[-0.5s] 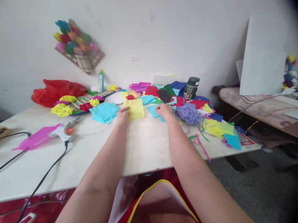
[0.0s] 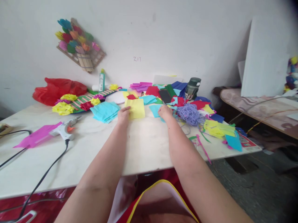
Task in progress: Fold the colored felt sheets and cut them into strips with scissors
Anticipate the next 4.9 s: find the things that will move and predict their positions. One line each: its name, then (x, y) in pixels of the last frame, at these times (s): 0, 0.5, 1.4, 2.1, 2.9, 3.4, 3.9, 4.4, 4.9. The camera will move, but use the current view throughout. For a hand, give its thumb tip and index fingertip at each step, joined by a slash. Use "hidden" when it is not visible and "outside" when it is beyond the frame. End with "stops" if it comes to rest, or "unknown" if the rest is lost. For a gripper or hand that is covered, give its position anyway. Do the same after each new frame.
light blue felt sheet: (155, 111) (156, 111) (149, 112) (149, 112) (150, 107) (147, 107) (144, 108) (140, 106) (140, 107)
left hand: (130, 112)/(130, 107) (130, 112)/(130, 107) (128, 112)/(129, 106) (129, 112)/(130, 107) (128, 112)/(129, 107) (129, 111)/(130, 108) (135, 106)/(135, 110) (138, 108)/(138, 112) (137, 110)/(136, 113)
right hand: (161, 112)/(160, 112) (163, 111)/(162, 110) (156, 108)/(154, 107) (157, 110)/(155, 111) (158, 107)/(157, 107) (151, 105)/(151, 103) (144, 108)/(143, 105) (140, 110)/(139, 110) (138, 112)/(138, 110)

